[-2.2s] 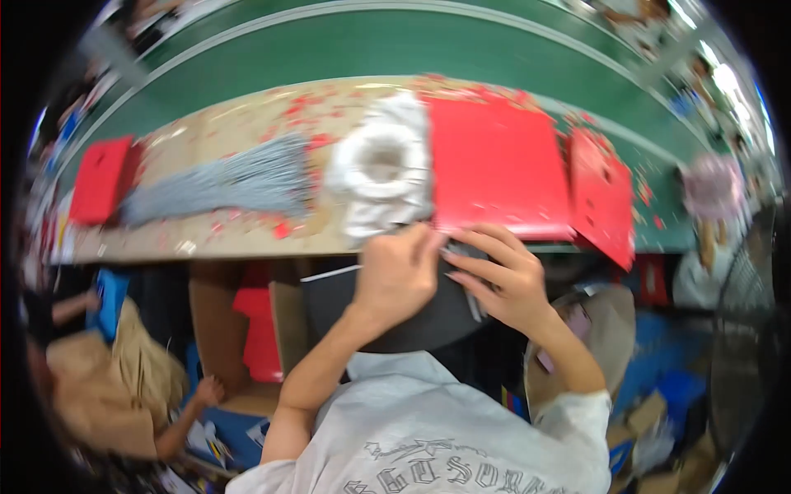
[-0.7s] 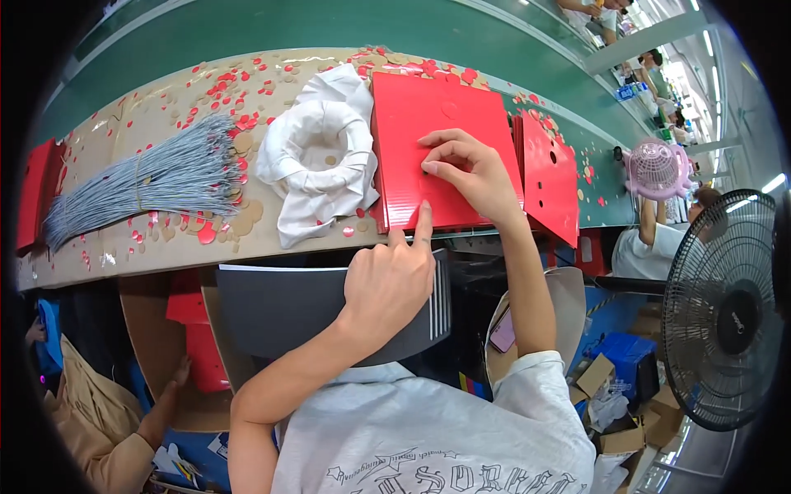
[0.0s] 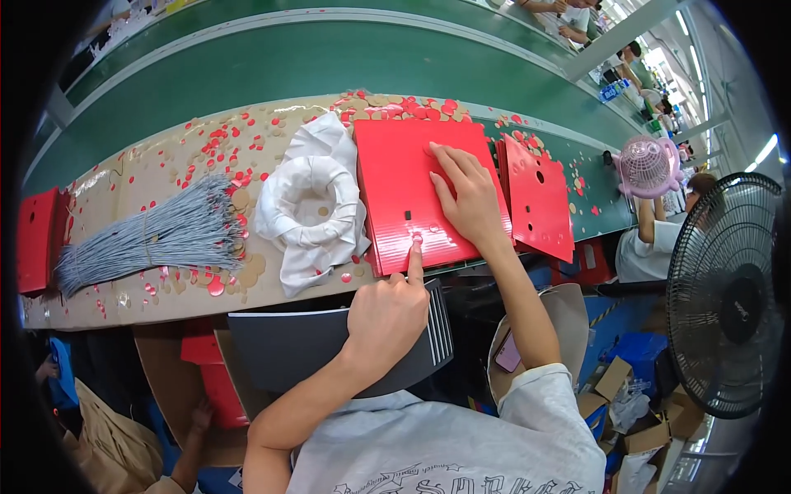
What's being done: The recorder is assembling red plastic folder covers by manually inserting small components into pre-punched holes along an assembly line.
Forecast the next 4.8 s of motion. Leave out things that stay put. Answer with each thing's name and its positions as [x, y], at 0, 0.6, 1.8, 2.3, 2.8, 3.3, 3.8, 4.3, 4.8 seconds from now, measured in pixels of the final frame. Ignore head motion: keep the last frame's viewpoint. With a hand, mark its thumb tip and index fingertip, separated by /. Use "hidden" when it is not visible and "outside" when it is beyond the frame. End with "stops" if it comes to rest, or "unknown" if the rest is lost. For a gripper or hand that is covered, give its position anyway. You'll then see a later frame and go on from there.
black sheet of adhesive pad strips: [334, 346] [327, 338] [333, 393] [393, 362] [390, 331] [399, 359] [379, 368] [386, 326] [386, 326]
glossy red punched cover: [430, 191] [418, 179] [590, 161] [538, 205] [545, 201] stops
left hand: [410, 294]/[413, 243] [412, 278]/[405, 235] [367, 317]/[354, 332] [391, 288]/[374, 304] [405, 256]/[396, 268] [413, 297]/[402, 312] [365, 306]/[358, 321] [410, 298]/[401, 292] [411, 291]/[400, 285]
right hand: [434, 175]/[432, 155] [428, 129]/[422, 116] [586, 127]/[582, 106] [548, 174]/[547, 149] [440, 313]/[433, 294] [420, 347]/[427, 340] [388, 361]/[395, 351] [407, 222]/[409, 219] [421, 195]/[422, 173]

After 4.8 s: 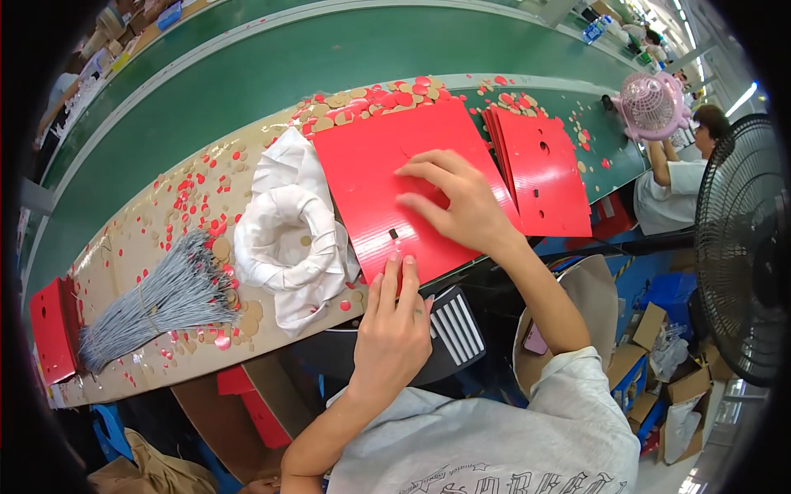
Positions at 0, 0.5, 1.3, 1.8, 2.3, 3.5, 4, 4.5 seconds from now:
black sheet of adhesive pad strips: [402, 346] [402, 346] [402, 346] [415, 369] [413, 348] [387, 355] [393, 340] [393, 340]
glossy red punched cover: [410, 185] [418, 188] [423, 175] [529, 99] [548, 172] stops
left hand: [419, 304]/[406, 300] [428, 299]/[413, 297] [422, 297]/[409, 295] [403, 334]/[396, 336] [379, 294]/[378, 304] [383, 290]/[376, 307] [423, 289]/[406, 287] [420, 290]/[407, 293]
right hand: [408, 197]/[404, 173] [413, 139]/[399, 107] [420, 118]/[393, 82] [537, 31]/outside [549, 129]/[542, 106] [436, 335]/[437, 328] [393, 217]/[395, 213] [415, 163]/[413, 138]

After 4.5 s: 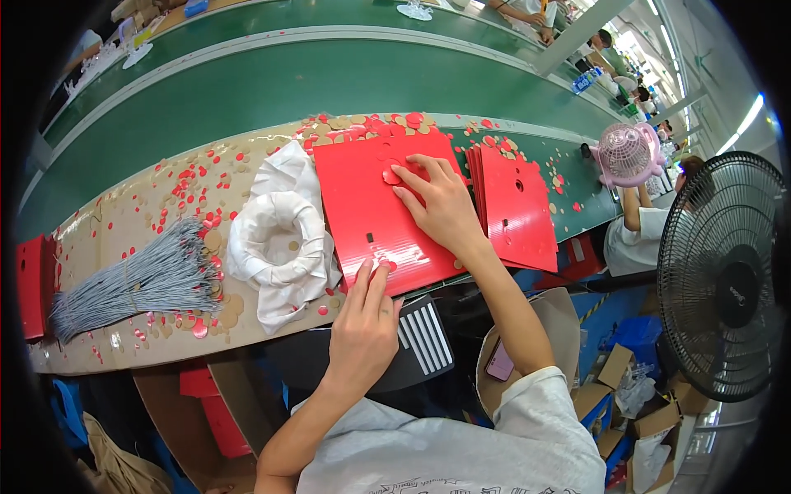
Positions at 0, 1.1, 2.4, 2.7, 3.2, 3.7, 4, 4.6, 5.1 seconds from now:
black sheet of adhesive pad strips: [365, 348] [376, 372] [371, 354] stops
glossy red punched cover: [393, 212] [522, 142] [520, 212] stops
left hand: [393, 305]/[381, 307] [368, 330]/[366, 335] [347, 273]/[345, 293] [350, 276]/[345, 298] [399, 304]/[383, 303] [393, 304]/[382, 300] [393, 305]/[384, 298] [396, 304]/[385, 293] [399, 302]/[385, 287]
right hand: [401, 191]/[401, 168] [542, 97]/[538, 68] [396, 349]/[394, 333] [394, 347]/[392, 334] [376, 242]/[376, 236] [377, 229]/[375, 208] [400, 191]/[400, 167] [405, 172]/[401, 149] [398, 162]/[384, 129]

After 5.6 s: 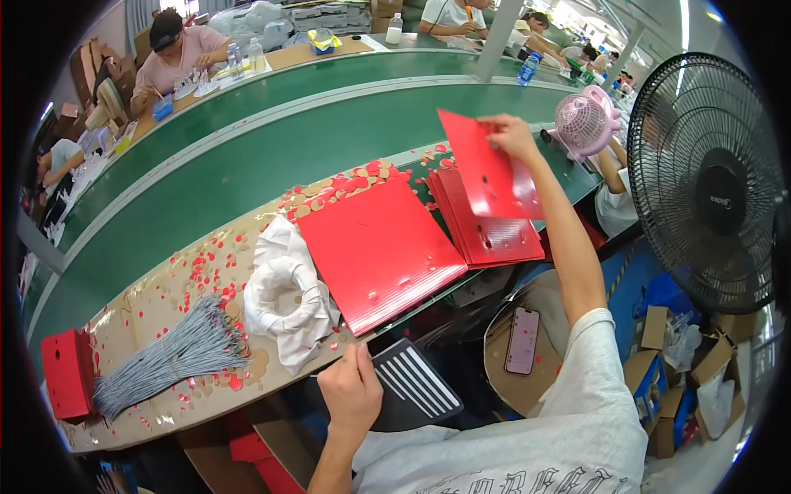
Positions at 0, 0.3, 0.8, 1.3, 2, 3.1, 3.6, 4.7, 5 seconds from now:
black sheet of adhesive pad strips: [393, 393] [390, 387] [374, 373] [378, 377] [371, 373] [371, 373] [371, 373] [383, 375] [365, 376]
glossy red punched cover: [492, 170] [487, 219] [488, 213] [488, 213] [488, 213] [488, 213] [488, 213] hidden hidden
glossy red punched cover: [377, 249] [377, 249] [377, 249] [377, 249] [374, 257] [379, 256] [380, 244] [489, 218] [489, 218]
left hand: [363, 348]/[363, 361] [364, 340]/[366, 348] [349, 315]/[352, 330] [346, 315]/[354, 335] [388, 327]/[378, 328] [392, 324]/[381, 326] [387, 326]/[379, 330] [366, 308]/[367, 333] [325, 321]/[327, 333]
right hand: [488, 142]/[477, 122] [486, 194]/[475, 176] [412, 363]/[388, 352] [412, 374]/[403, 363] [366, 281]/[366, 278] [363, 211]/[344, 187] [366, 191]/[354, 169] [420, 369]/[397, 357] [401, 385]/[394, 377]

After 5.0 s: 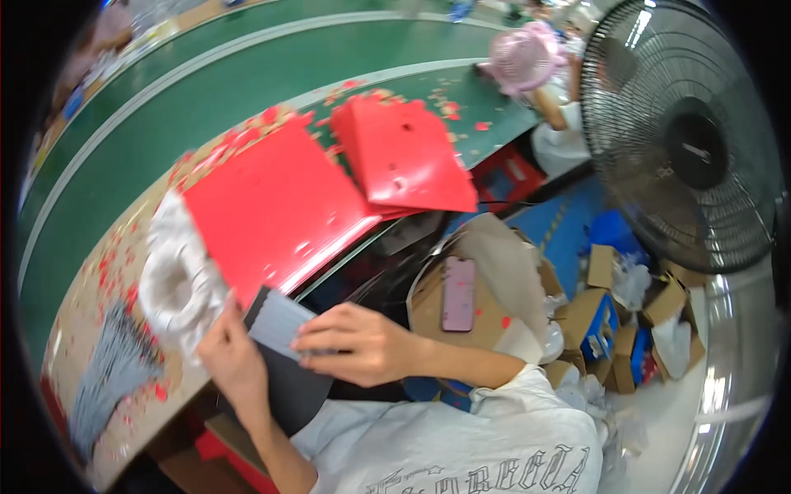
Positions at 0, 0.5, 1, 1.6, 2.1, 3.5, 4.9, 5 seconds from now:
black sheet of adhesive pad strips: [282, 358] [279, 369] [300, 366] [300, 363] [300, 363] [319, 378] [338, 368] [336, 366]
glossy red punched cover: [274, 210] [274, 210] [274, 210] [272, 216] [271, 220] [341, 76] [464, 149] [474, 135]
left hand: [227, 301]/[236, 312] [223, 309]/[236, 336] [286, 313]/[280, 328] [311, 297]/[297, 308] [308, 295]/[298, 312] [278, 324]/[278, 337] [299, 310]/[300, 334] [301, 306]/[303, 331]
right hand: [322, 366]/[311, 359] [313, 379]/[303, 369] [323, 280]/[325, 270] [264, 244]/[259, 240] [272, 185]/[262, 165] [365, 15]/outside [466, 121]/[454, 104] [474, 103]/[465, 82]

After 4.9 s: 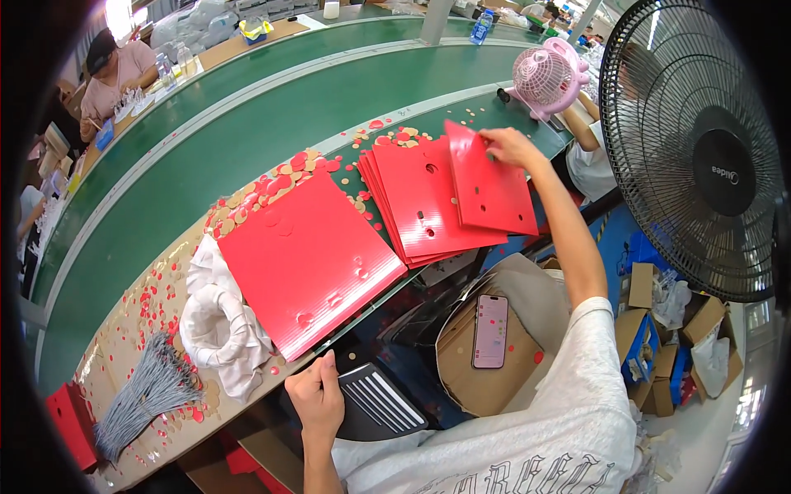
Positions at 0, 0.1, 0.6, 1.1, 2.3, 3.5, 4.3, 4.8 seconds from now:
black sheet of adhesive pad strips: [365, 405] [363, 403] [358, 413] [320, 408] [311, 402] stops
glossy red punched cover: [491, 182] [498, 167] [441, 196] [420, 197] stops
glossy red punched cover: [309, 259] [309, 259] [309, 259] [309, 259] [309, 259] [310, 263] [315, 253] [311, 231]
left hand: [327, 353]/[329, 374] [330, 350]/[332, 371] [320, 356]/[320, 383] [289, 340]/[295, 370] [307, 346]/[303, 360] [333, 339]/[325, 352] [331, 335]/[325, 343] [321, 346]/[319, 353]
right hand: [490, 152]/[477, 135] [496, 133]/[484, 113] [433, 163]/[413, 146] [374, 283]/[331, 262] [304, 300]/[305, 291] [293, 230]/[283, 211] [291, 216]/[288, 192] [279, 180]/[256, 167]

